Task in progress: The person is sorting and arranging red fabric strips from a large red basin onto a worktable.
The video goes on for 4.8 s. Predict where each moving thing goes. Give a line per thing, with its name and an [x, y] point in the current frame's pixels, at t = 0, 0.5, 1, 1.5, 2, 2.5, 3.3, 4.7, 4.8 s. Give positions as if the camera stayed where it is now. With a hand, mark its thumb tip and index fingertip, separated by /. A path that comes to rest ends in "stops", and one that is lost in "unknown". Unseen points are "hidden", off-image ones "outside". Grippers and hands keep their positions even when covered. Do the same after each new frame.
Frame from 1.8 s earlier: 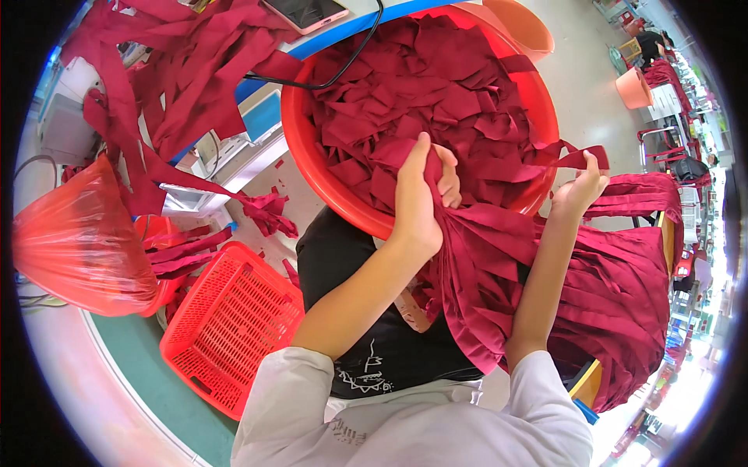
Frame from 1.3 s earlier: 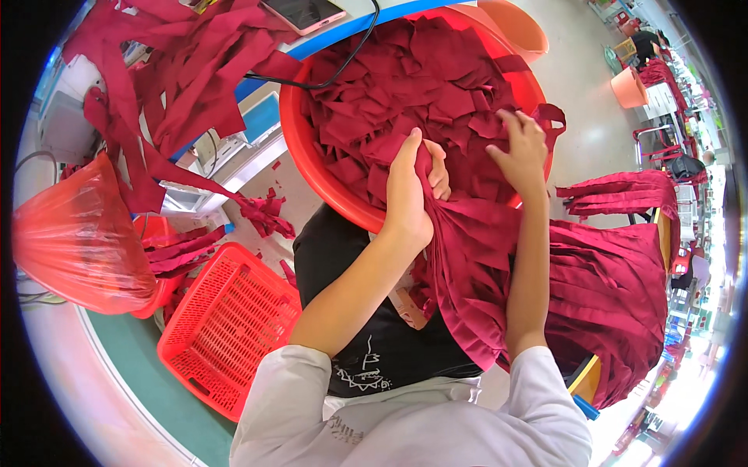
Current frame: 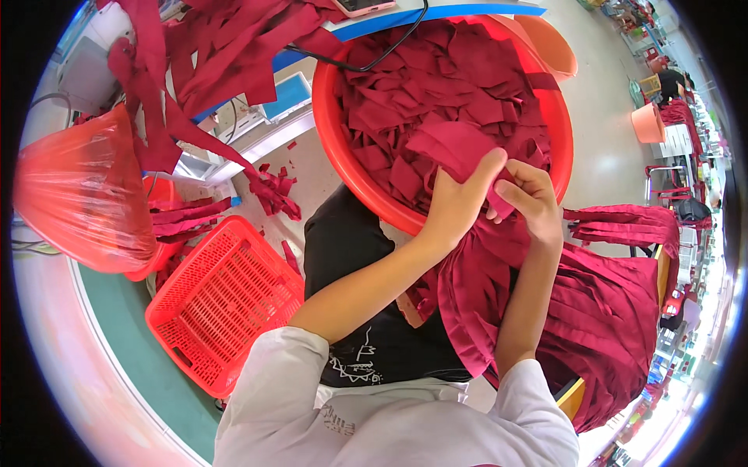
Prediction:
red fabric strip: [497, 193] [499, 195] [523, 245] [522, 252] hidden hidden hidden hidden hidden
red fabric strip: hidden hidden hidden hidden [491, 113] [497, 138] [495, 167] [501, 177] [500, 181]
left hand: [493, 148]/[491, 167] [488, 160]/[506, 169] [444, 134]/[446, 158] [441, 134]/[441, 156] [465, 146]/[454, 166] [462, 144]/[457, 166] [496, 163]/[489, 178] [487, 152]/[494, 152] [487, 153]/[494, 153]
right hand: [499, 183]/[499, 192] [500, 199]/[498, 200] [524, 299]/[525, 299] [516, 292]/[513, 290] [512, 125]/[506, 106] [513, 130]/[515, 132] [510, 142]/[497, 158] [506, 167]/[502, 151] [502, 172]/[502, 157]

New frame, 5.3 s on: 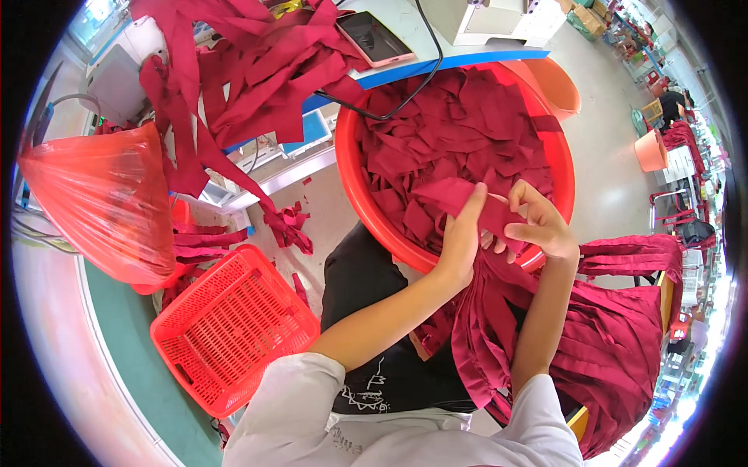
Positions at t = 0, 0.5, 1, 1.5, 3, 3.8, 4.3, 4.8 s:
bundle of red fabric strips: [485, 298] [487, 279] [491, 285] [492, 293] [490, 309] [492, 299] [491, 292] [479, 309]
red fabric strip: [500, 218] [537, 230] [526, 288] hidden hidden hidden hidden hidden
red fabric strip: hidden hidden hidden hidden [532, 218] [519, 221] [540, 190] [538, 210]
left hand: [476, 188]/[498, 200] [460, 174]/[470, 198] [472, 174]/[470, 196] [482, 189]/[469, 205] [523, 232]/[511, 246] [505, 214]/[501, 233] [493, 183]/[510, 220] [538, 215]/[535, 232]
right hand: [506, 231]/[510, 205] [538, 324]/[541, 319] [507, 334]/[509, 331] [501, 181]/[507, 168] [541, 181]/[530, 154] [517, 230]/[516, 215] [561, 214]/[546, 214] [561, 215]/[535, 205]

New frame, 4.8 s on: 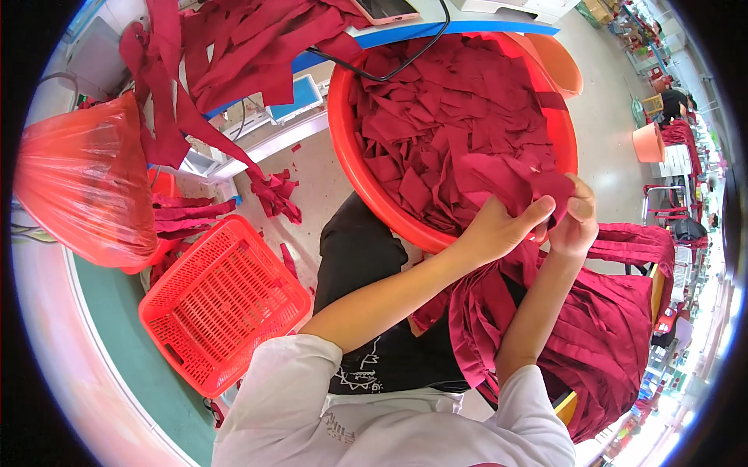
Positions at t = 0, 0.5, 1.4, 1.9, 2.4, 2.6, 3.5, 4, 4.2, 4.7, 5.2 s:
bundle of red fabric strips: [482, 292] [483, 292] [504, 271] [502, 274] [493, 320] [491, 322] [495, 326] stops
red fabric strip: [549, 190] [525, 206] [543, 266] [527, 261] hidden hidden hidden hidden hidden hidden hidden
left hand: [550, 195]/[544, 213] [513, 173]/[533, 186] [477, 143]/[480, 176] [473, 136]/[461, 168] [545, 267]/[539, 259] [543, 276]/[534, 270] [538, 303]/[532, 272] [545, 312]/[548, 264] [549, 313]/[552, 267] [555, 316]/[551, 270] [567, 302]/[548, 282]
right hand: [573, 198]/[545, 184] [531, 195]/[515, 198] [532, 320]/[538, 313] [463, 365]/[466, 364] [510, 333]/[508, 331] [576, 279]/[560, 265] [578, 291]/[571, 293] [583, 297]/[572, 274] [579, 297]/[579, 278] [574, 267]/[571, 258] [574, 267]/[583, 254]

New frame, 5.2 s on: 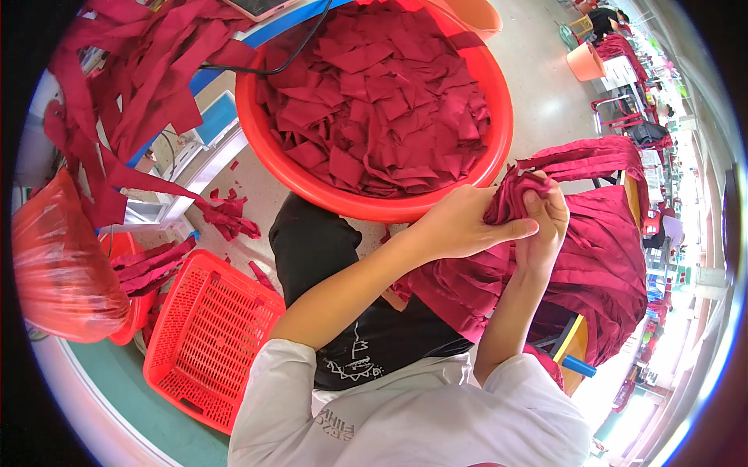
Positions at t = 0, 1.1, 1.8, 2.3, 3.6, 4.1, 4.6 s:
bundle of red fabric strips: [470, 278] [466, 277] [462, 272] [480, 259] [464, 247] [478, 242] [481, 268]
left hand: [533, 229]/[508, 215] [531, 232]/[510, 218] [531, 207]/[527, 201] [451, 131]/[463, 161] [464, 146]/[477, 136] [493, 176]/[492, 174] [489, 149]/[489, 181]
right hand: [530, 192]/[536, 176] [510, 203]/[502, 167] [544, 204]/[542, 186] [644, 233]/[645, 213] [447, 224]/[444, 170] [466, 213]/[460, 194] [454, 237]/[471, 201]

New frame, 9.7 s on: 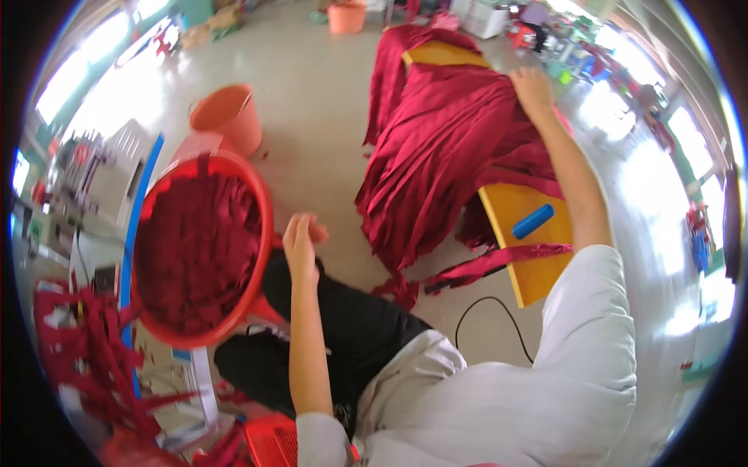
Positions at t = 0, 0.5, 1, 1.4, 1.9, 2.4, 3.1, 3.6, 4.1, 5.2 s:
red fabric strip: hidden hidden hidden hidden hidden hidden [190, 243] [203, 212] [184, 245] [185, 238]
left hand: [305, 216]/[313, 218] [300, 215]/[307, 217] [301, 215]/[309, 215] [315, 211]/[324, 215] [263, 232]/[271, 240] [197, 260]/[198, 259] [205, 270]/[198, 265] [172, 259]/[172, 260] [174, 248]/[169, 244] [131, 306]/[126, 285]
right hand: [518, 80]/[516, 77] [492, 88]/[483, 80] [472, 82]/[478, 81] [473, 87]/[478, 88] [243, 161]/[241, 156] [221, 273]/[214, 264] [201, 238]/[201, 240] [215, 193]/[212, 190] [186, 228]/[190, 231] [236, 179]/[235, 173]

